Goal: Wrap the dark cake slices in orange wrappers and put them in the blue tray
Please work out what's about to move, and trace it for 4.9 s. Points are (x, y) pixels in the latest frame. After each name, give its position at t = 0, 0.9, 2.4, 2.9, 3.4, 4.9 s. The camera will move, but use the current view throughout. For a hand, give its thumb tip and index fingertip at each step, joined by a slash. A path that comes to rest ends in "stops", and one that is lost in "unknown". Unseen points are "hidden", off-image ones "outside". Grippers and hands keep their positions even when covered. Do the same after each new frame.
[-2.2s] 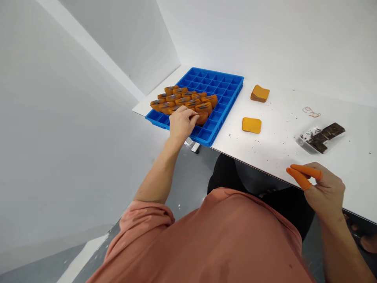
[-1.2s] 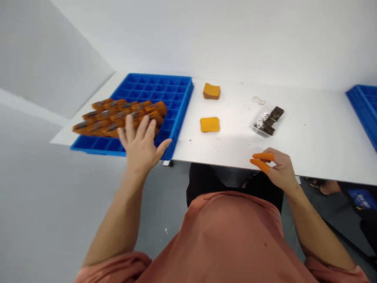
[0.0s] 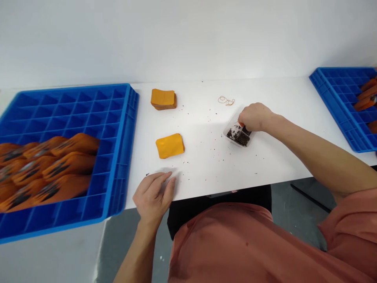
orange wrapper: (170, 145) (170, 145) (176, 145) (174, 142) (181, 177) (195, 223)
dark cake slice: hidden hidden (233, 192) (242, 191) (243, 202) (212, 202)
left hand: (172, 178)/(172, 176) (181, 180)/(180, 179) (182, 154)/(179, 148) (172, 146)/(174, 150) (183, 178)/(172, 185) (194, 222)/(198, 204)

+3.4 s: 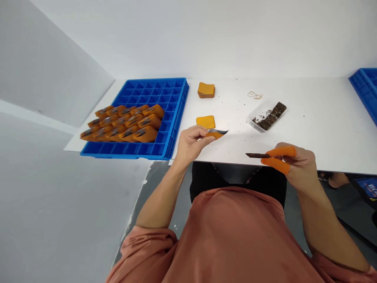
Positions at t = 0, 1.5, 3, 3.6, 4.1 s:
orange wrapper: (214, 134) (225, 152) (162, 110) (167, 110) (169, 110)
dark cake slice: (257, 156) (234, 149) hidden hidden hidden
left hand: (216, 137)/(206, 141) (223, 153)/(224, 151) (158, 111)/(164, 112) (163, 109)/(165, 107) (164, 109)/(166, 109)
right hand: (262, 159)/(267, 158) (237, 153)/(237, 149) (246, 147)/(247, 145) (253, 143)/(254, 143) (254, 145)/(254, 144)

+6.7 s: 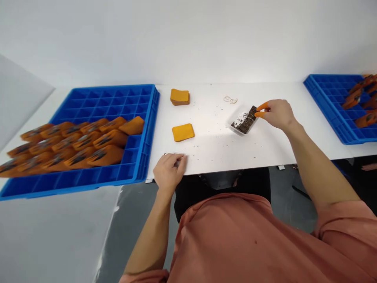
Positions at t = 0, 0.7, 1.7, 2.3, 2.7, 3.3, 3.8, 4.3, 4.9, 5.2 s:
orange wrapper: (183, 132) (183, 132) (183, 132) (183, 132) (183, 132) (185, 132) (185, 130) (195, 120) (217, 113) (219, 115)
dark cake slice: (253, 111) (253, 111) (254, 111) (251, 116) (249, 118) (256, 118) (252, 129) (251, 119) (240, 92) (234, 101)
left hand: (184, 156)/(184, 157) (183, 156)/(183, 158) (182, 157)/(182, 159) (181, 158)/(182, 160) (181, 158)/(182, 160) (188, 138)/(184, 132) (184, 133)/(185, 137) (195, 123)/(190, 127) (219, 116)/(213, 119) (222, 117)/(215, 121)
right hand: (256, 115)/(256, 112) (253, 114)/(253, 111) (257, 112)/(255, 110) (253, 114)/(249, 113) (248, 118)/(252, 118) (260, 121)/(262, 120) (252, 133)/(257, 132) (252, 124)/(256, 124) (242, 100)/(248, 102) (239, 107)/(240, 109)

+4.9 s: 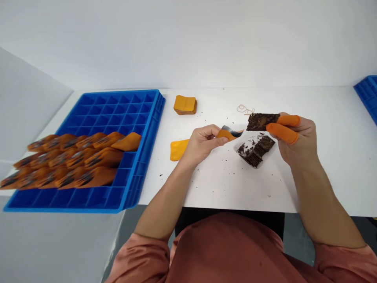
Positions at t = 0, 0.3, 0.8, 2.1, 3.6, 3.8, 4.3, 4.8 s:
orange wrapper: (227, 134) (229, 137) (233, 139) (237, 135) (131, 139) (133, 138) (133, 142) (131, 141)
dark cake slice: (263, 122) (251, 134) (246, 140) (241, 133) hidden hidden hidden hidden
left hand: (229, 140)/(220, 143) (232, 142)/(223, 145) (233, 143)/(229, 146) (229, 137)/(230, 137) (118, 138)/(125, 141) (120, 137)/(126, 138) (121, 140)/(128, 139) (159, 166)/(153, 152)
right hand: (264, 127)/(273, 130) (257, 137)/(260, 139) (256, 141)/(255, 144) (250, 136)/(245, 138) (252, 135)/(253, 132) (254, 132)/(254, 130) (254, 132)/(254, 131) (270, 131)/(265, 127)

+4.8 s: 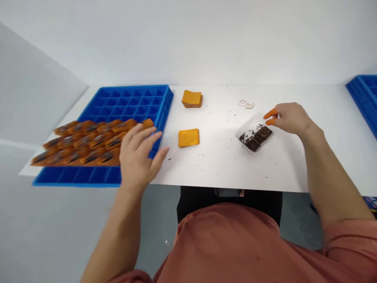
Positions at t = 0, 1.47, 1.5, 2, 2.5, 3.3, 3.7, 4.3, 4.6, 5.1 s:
orange wrapper: (188, 138) (188, 138) (188, 138) (191, 137) (192, 133) (196, 172) (198, 171) (198, 175) (200, 176) (182, 165)
dark cake slice: hidden (268, 128) (268, 129) (270, 129) (281, 122) (201, 178) (202, 176) (203, 164) (204, 170) hidden
left hand: (169, 148)/(165, 135) (190, 148)/(188, 142) (191, 147)/(190, 140) (190, 143)/(191, 141) (188, 138)/(189, 141) (200, 178)/(191, 180) (202, 177)/(197, 179) (193, 183)/(196, 171) (190, 179)/(191, 176) (169, 162)/(175, 163)
right hand: (267, 122)/(263, 119) (274, 129)/(268, 129) (275, 129)/(268, 128) (275, 129)/(273, 128) (285, 124)/(288, 120) (202, 187)/(209, 174) (203, 180)/(207, 170) (210, 178)/(209, 176) (214, 176)/(210, 175) (215, 179)/(214, 179)

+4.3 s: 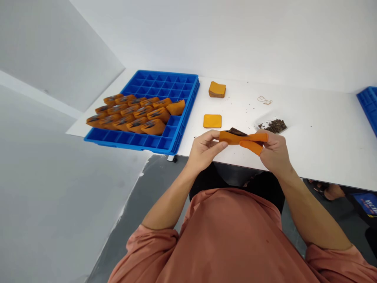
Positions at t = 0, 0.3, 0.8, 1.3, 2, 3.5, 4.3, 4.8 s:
orange wrapper: (233, 138) (235, 139) (216, 133) (178, 105) stops
dark cake slice: hidden hidden hidden hidden hidden (275, 127) (281, 125) (295, 138)
left hand: (229, 143)/(226, 139) (226, 140)/(225, 141) (208, 128)/(209, 132) (173, 104)/(176, 106) (172, 105)/(176, 105) (210, 139)/(210, 129) (213, 130)/(212, 125) (210, 125)/(211, 126)
right hand: (241, 143)/(240, 141) (244, 142)/(241, 140) (242, 147)/(240, 147) (253, 145)/(252, 146) (255, 145)/(253, 144) (280, 126)/(274, 124) (283, 128)/(283, 126) (300, 136)/(302, 134)

